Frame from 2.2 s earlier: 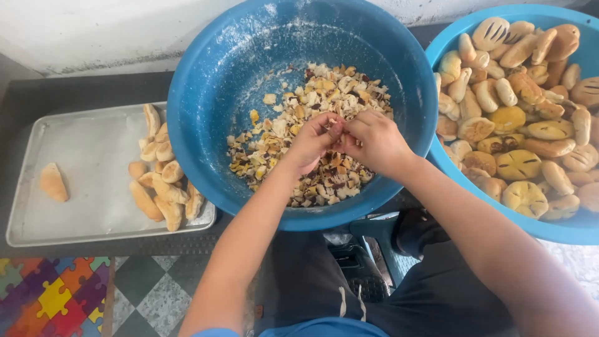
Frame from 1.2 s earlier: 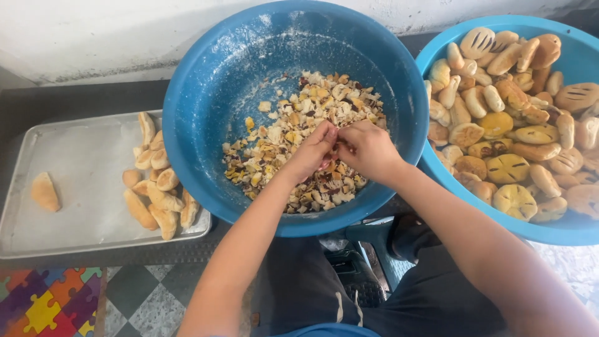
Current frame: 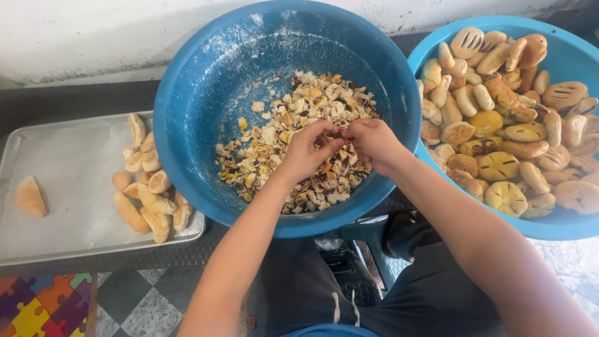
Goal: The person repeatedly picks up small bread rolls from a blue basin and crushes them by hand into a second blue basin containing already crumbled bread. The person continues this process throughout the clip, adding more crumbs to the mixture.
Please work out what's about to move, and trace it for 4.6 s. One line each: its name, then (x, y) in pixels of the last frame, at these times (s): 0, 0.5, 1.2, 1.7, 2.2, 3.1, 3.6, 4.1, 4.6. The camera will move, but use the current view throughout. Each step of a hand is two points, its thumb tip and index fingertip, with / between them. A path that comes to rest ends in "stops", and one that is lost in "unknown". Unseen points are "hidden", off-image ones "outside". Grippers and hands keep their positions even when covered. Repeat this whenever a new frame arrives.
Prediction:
round yellow bun: (461, 165) (461, 165) (461, 165) hidden hidden hidden hidden (463, 158) (482, 152)
left hand: (344, 142)/(339, 131) (328, 142)/(330, 125) (344, 146)/(343, 132) (333, 149)/(333, 149) (310, 142)/(322, 125) (324, 142)/(323, 135) (320, 140)/(318, 135) (322, 141)/(322, 137) (319, 145)/(319, 143)
right hand: (348, 133)/(344, 142) (357, 145)/(343, 135) (357, 130)/(354, 139) (372, 127)/(369, 121) (466, 164)/(465, 163) (451, 159)/(460, 154) (447, 161)/(464, 150) (453, 170)/(473, 152) (467, 146)/(487, 140)

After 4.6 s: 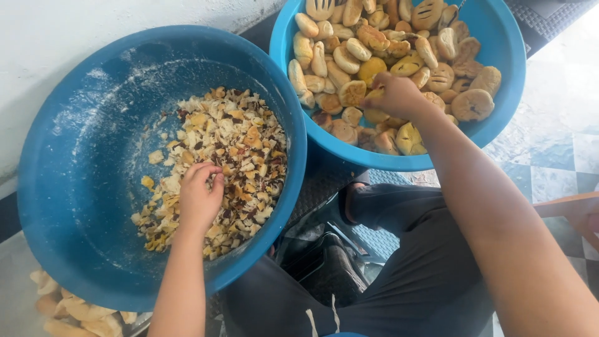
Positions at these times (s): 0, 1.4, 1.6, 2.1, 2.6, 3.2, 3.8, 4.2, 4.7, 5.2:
round yellow bun: (376, 105) (181, 168) (170, 169) (185, 169) (185, 170) (179, 181) (179, 186) (173, 190) (187, 190) (173, 186)
left hand: (220, 173)/(220, 171) (196, 154)/(199, 138) (184, 152)/(193, 137) (199, 154)/(201, 147) (187, 151)/(203, 140) (186, 157)/(202, 151) (208, 159)/(201, 153) (200, 158)/(197, 155) (184, 148)/(201, 152) (164, 150)/(182, 155)
right hand: (359, 107)/(375, 91) (215, 151)/(214, 146) (206, 172)/(196, 133) (215, 171)/(212, 147) (218, 144)/(210, 143) (232, 121)/(223, 121) (208, 153)/(201, 150) (212, 145)/(216, 153) (209, 157)/(212, 151) (211, 166)/(208, 156)

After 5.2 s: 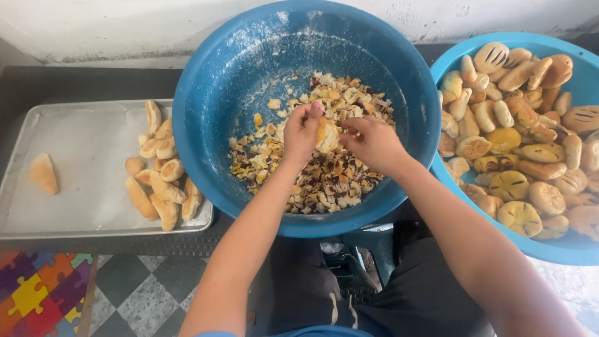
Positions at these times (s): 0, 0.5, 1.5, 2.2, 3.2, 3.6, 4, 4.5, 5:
round yellow bun: (326, 135) (329, 142) (335, 131) (321, 143) (322, 129) (331, 139) (345, 127) (331, 128) (324, 134)
left hand: (316, 103)/(320, 115) (337, 116)/(338, 125) (343, 133)/(344, 121) (327, 112)/(326, 103) (309, 97)/(312, 114) (338, 111)/(332, 124) (357, 131)/(345, 117) (340, 122)/(334, 119) (323, 114)/(327, 118)
right hand: (343, 137)/(341, 127) (344, 146)/(341, 137) (343, 127)/(346, 123) (345, 139)/(340, 133) (358, 126)/(342, 121) (345, 138)/(344, 130) (374, 105)/(372, 101) (347, 143)/(354, 136) (356, 119)/(347, 113)

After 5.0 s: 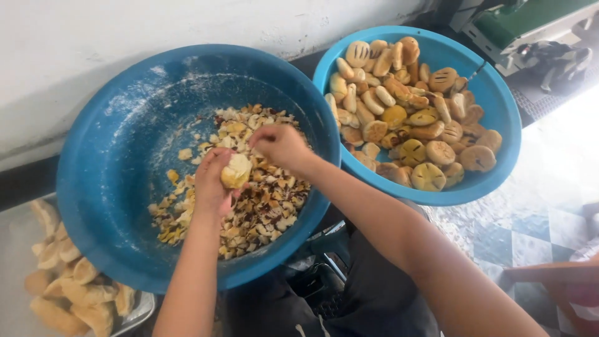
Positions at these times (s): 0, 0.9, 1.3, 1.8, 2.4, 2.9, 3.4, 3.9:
round yellow bun: (236, 170) (233, 183) (235, 178) (248, 171) (245, 173) (235, 171) (237, 175) (238, 168)
left hand: (227, 152)/(233, 155) (233, 149)/(239, 159) (227, 145)/(237, 149) (263, 170)/(255, 169) (260, 169)/(258, 159) (228, 151)/(231, 151) (222, 144)/(237, 156) (217, 142)/(234, 151)
right hand: (259, 146)/(249, 144) (238, 178)/(243, 179) (257, 139)/(249, 112) (254, 159)/(259, 156) (258, 163)/(258, 165) (267, 144)/(244, 139) (247, 178)/(255, 175) (251, 179)/(234, 152)

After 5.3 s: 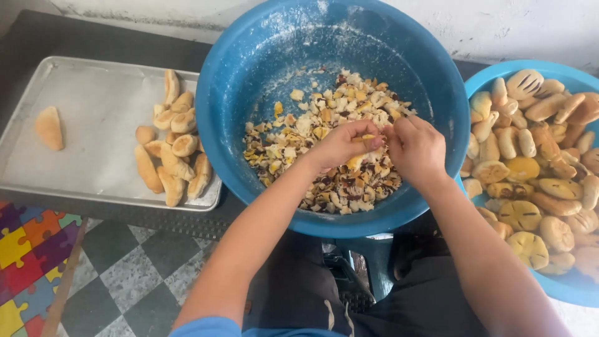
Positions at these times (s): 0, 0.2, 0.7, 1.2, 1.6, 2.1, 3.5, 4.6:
round yellow bun: (360, 150) (361, 137) (359, 156) (339, 140) (348, 136) (341, 118) (344, 113) hidden
left hand: (383, 141)/(381, 140) (375, 125)/(374, 122) (379, 142)/(381, 139) (361, 129)/(355, 124) (354, 115)/(366, 132) (341, 95)/(339, 106) (332, 111)/(332, 111) (351, 126)/(324, 131)
right hand: (388, 126)/(403, 144) (401, 149)/(392, 143) (370, 156)/(377, 141) (394, 139)/(393, 143) (342, 152)/(351, 136) (365, 122)/(355, 117) (349, 126)/(351, 120) (435, 120)/(434, 129)

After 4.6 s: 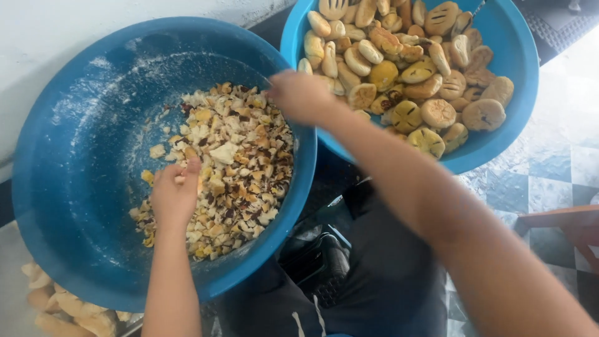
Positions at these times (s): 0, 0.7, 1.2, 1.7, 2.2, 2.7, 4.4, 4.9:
bunch of pale oblong rolls: hidden (354, 129) (352, 129) (385, 78) (220, 166) (185, 193) (96, 302) hidden
round tan bun with slits: hidden (393, 148) (393, 148) (393, 148) hidden hidden hidden (386, 125)
left hand: (202, 157)/(190, 174) (213, 167)/(202, 164) (218, 171)/(209, 167) (206, 162)/(203, 163) (225, 165)/(193, 129) (179, 179)/(181, 176) (56, 202)/(48, 198) (200, 192)/(191, 183)
right hand: (268, 98)/(277, 104) (342, 121)/(362, 112) (348, 141)/(354, 118) (394, 55)/(385, 63) (238, 114)/(230, 127) (225, 121)/(211, 145) (372, 134)/(373, 117) (385, 143)/(372, 116)

